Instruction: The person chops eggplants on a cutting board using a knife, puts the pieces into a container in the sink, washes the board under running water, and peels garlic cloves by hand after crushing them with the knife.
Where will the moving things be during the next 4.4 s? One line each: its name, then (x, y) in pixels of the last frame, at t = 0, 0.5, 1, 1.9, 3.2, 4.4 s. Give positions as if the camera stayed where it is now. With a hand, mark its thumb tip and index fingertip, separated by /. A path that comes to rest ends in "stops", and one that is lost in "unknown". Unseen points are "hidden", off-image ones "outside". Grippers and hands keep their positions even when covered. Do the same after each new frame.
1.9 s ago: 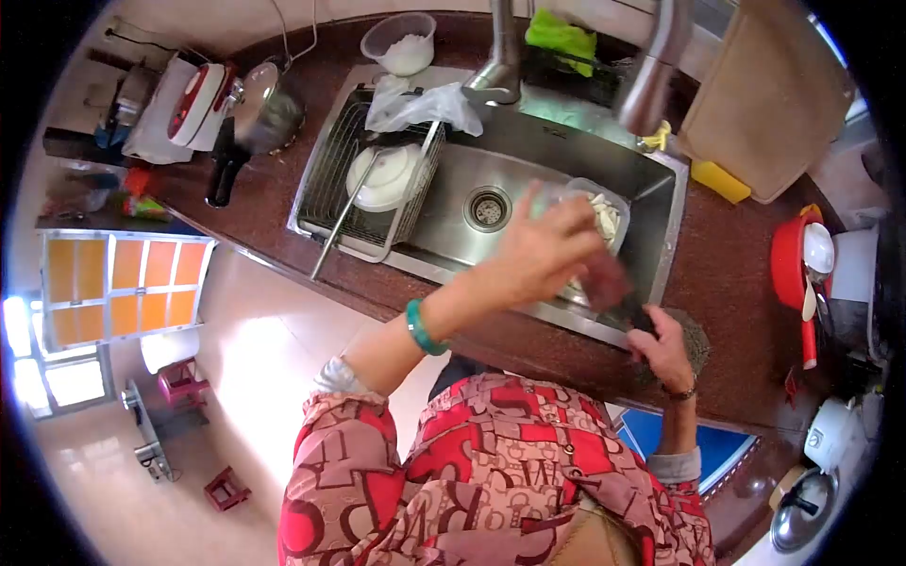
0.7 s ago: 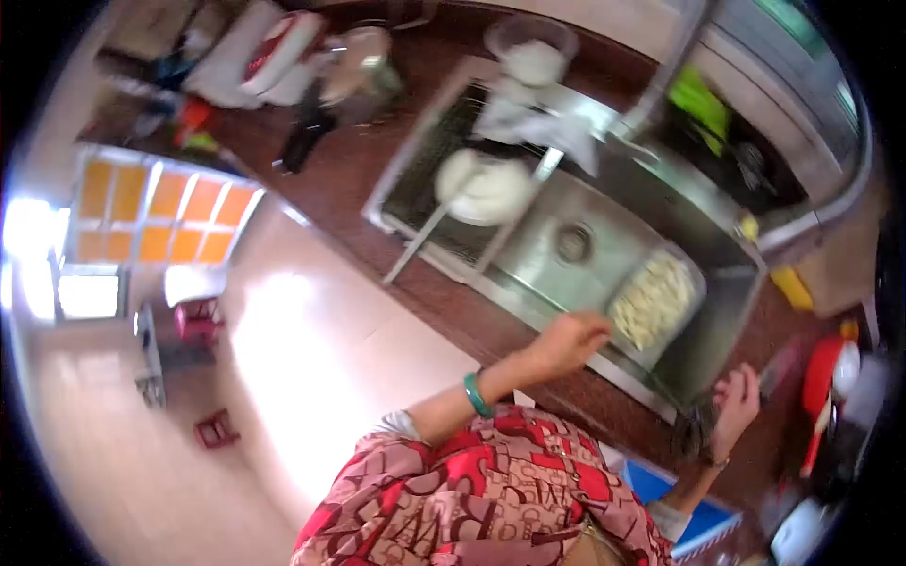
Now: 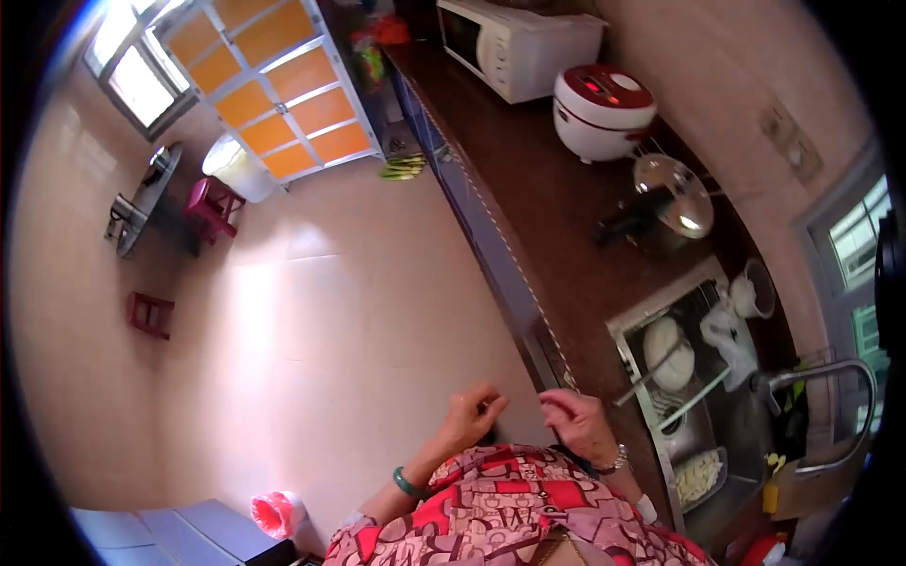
left hand: (506, 400)/(498, 400) (385, 272)/(380, 268) (336, 228)/(332, 228) (360, 62)/(361, 59) (388, 35)/(389, 31) (389, 28)/(390, 29)
right hand: (549, 408)/(544, 399) (430, 258)/(431, 256) (379, 157)/(381, 158) (392, 69)/(395, 74) (402, 39)/(405, 38) (400, 33)/(403, 33)

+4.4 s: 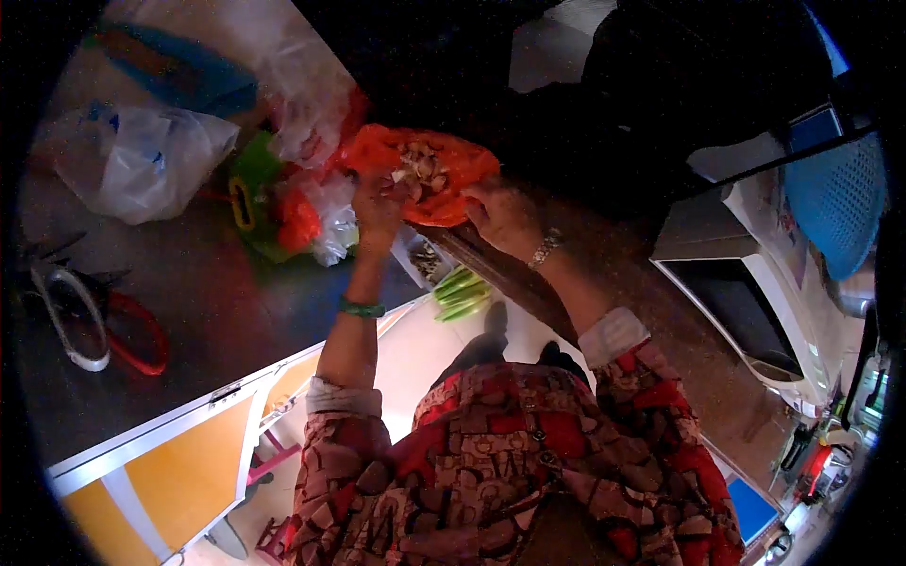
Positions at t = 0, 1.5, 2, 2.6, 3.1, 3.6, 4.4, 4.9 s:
garlic clove: hidden (710, 463) (722, 519) (741, 533) outside outside outside outside
orange plastic bag of garlic: (422, 173) (461, 214) (461, 214) hidden hidden hidden hidden hidden
left hand: (395, 176)/(393, 171) (710, 460)/(713, 455) (733, 513)/(728, 514) (750, 526)/(741, 535) outside outside outside outside
right hand: (467, 203)/(464, 189) (709, 467)/(702, 470) (726, 522)/(719, 519) (736, 545)/(737, 541) outside outside outside outside

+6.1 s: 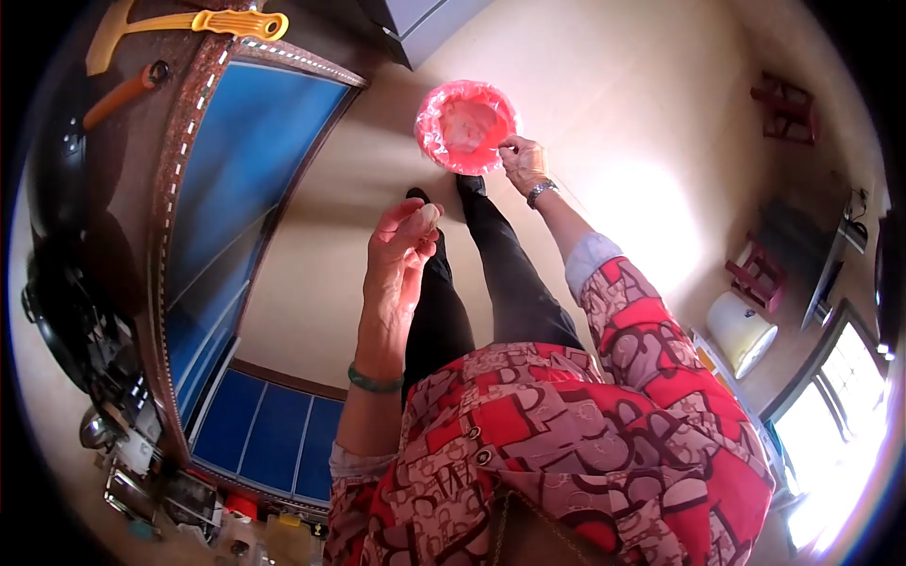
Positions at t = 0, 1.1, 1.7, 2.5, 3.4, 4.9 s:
garlic clove: (426, 216) (461, 195) (472, 200) (497, 201) (498, 207) (505, 194)
left hand: (417, 218)/(417, 204) (452, 199)/(449, 184) (466, 203)/(465, 189) (490, 200)/(487, 187) (494, 219)/(487, 191) (501, 209)/(499, 175)
right hand: (501, 152)/(498, 145) (466, 217)/(469, 205) (487, 216)/(480, 220) (513, 218)/(501, 220) (514, 224)/(512, 228) (522, 199)/(513, 196)

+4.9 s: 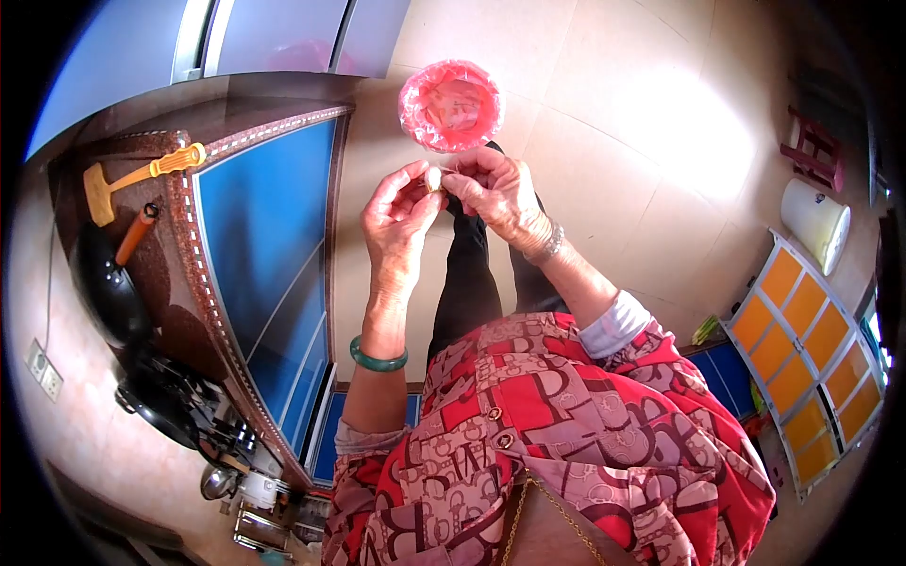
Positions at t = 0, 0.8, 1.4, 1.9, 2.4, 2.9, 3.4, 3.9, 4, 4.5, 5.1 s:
garlic clove: (433, 178) (424, 183) (424, 184) (404, 171) (422, 182) (420, 188) (423, 184) (420, 181) (420, 181) (415, 178) (419, 165)
left hand: (433, 194)/(422, 164) (429, 196)/(422, 166) (419, 185)/(421, 172) (388, 177)/(406, 161) (404, 174)/(415, 164) (410, 174)/(420, 173) (410, 169)/(424, 169) (408, 169)/(417, 166) (408, 171)/(418, 168) (428, 175)/(417, 162) (412, 169)/(419, 150)
right hand: (449, 176)/(447, 175) (443, 189)/(436, 194) (444, 185)/(437, 195) (448, 172)/(437, 178) (436, 173)/(431, 171) (434, 185)/(429, 191) (440, 174)/(434, 179) (436, 180)/(431, 188) (436, 180)/(431, 187) (438, 175)/(437, 177) (445, 150)/(436, 155)

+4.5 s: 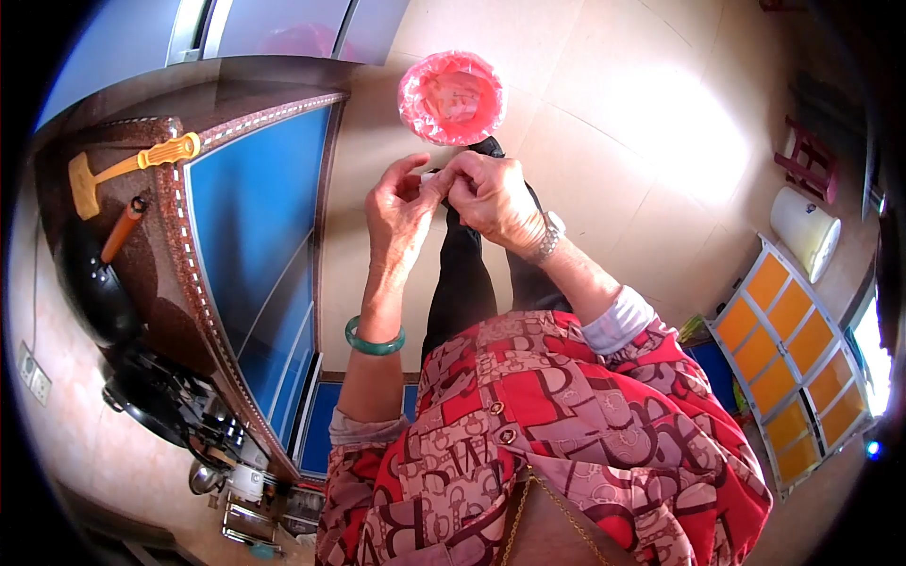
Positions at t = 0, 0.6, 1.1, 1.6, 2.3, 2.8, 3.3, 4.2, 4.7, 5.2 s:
garlic clove: (429, 180) (435, 167) (432, 170) (420, 175) (404, 196) (385, 311) (398, 438) (415, 498) (403, 514) (382, 503)
grey dishcloth: hidden hidden hidden hidden hidden hidden (388, 498) (388, 498) (389, 495) (349, 501)
left hand: (442, 176)/(430, 161) (428, 171)/(435, 150) (429, 170)/(430, 157) (420, 179)/(414, 160) (404, 202)/(395, 186) (385, 315)/(376, 300) (399, 441)/(391, 433) (416, 500)/(416, 498) (403, 515)/(403, 513) (381, 504)/(381, 502)
right hand: (455, 178)/(453, 180) (464, 153)/(453, 157) (450, 158)/(448, 159) (474, 130)/(460, 123) (486, 126)/(476, 126) (480, 122)/(476, 127) (407, 297)/(418, 295) (362, 485)/(362, 483) (392, 499)/(393, 502) (350, 511)/(349, 510)

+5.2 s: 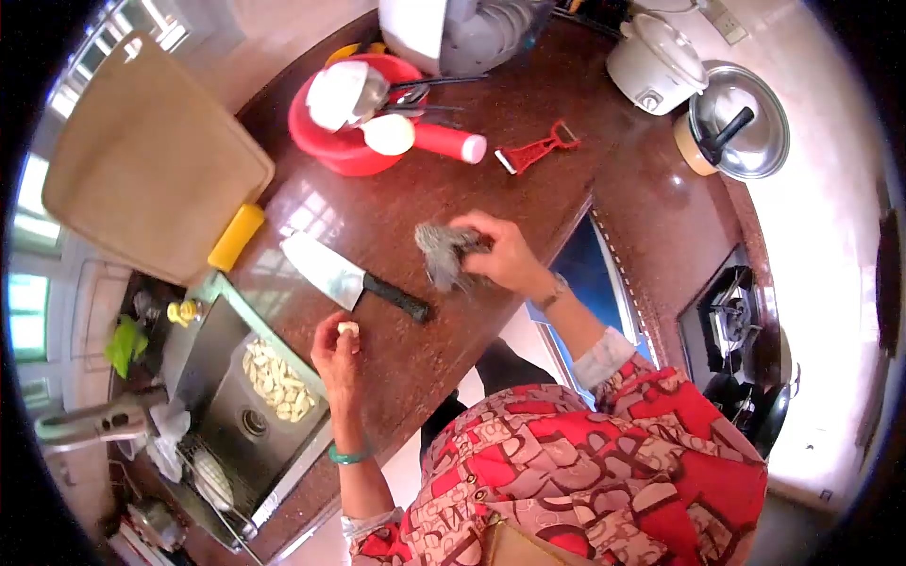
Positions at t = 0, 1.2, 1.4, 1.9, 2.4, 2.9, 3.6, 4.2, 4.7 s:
garlic clove: (348, 330) (352, 309) (352, 311) hidden hidden hidden hidden hidden hidden
grey dishcloth: (449, 253) (437, 218) stops
red vegetable peeler: (535, 150) (531, 152) (535, 150) (549, 130) outside hidden hidden outside outside
left hand: (348, 329)/(342, 314) (351, 307)/(346, 298) (352, 312)/(346, 301) (351, 306)/(344, 302) (346, 309)/(342, 307) (343, 310)/(340, 310) (338, 317)/(335, 318) (336, 325)/(331, 325) (340, 316)/(334, 316)
right hand: (459, 268)/(445, 237) (545, 165)/(534, 133) (537, 162)/(540, 148) (538, 139)/(526, 140) outside/(648, 0) outside unknown

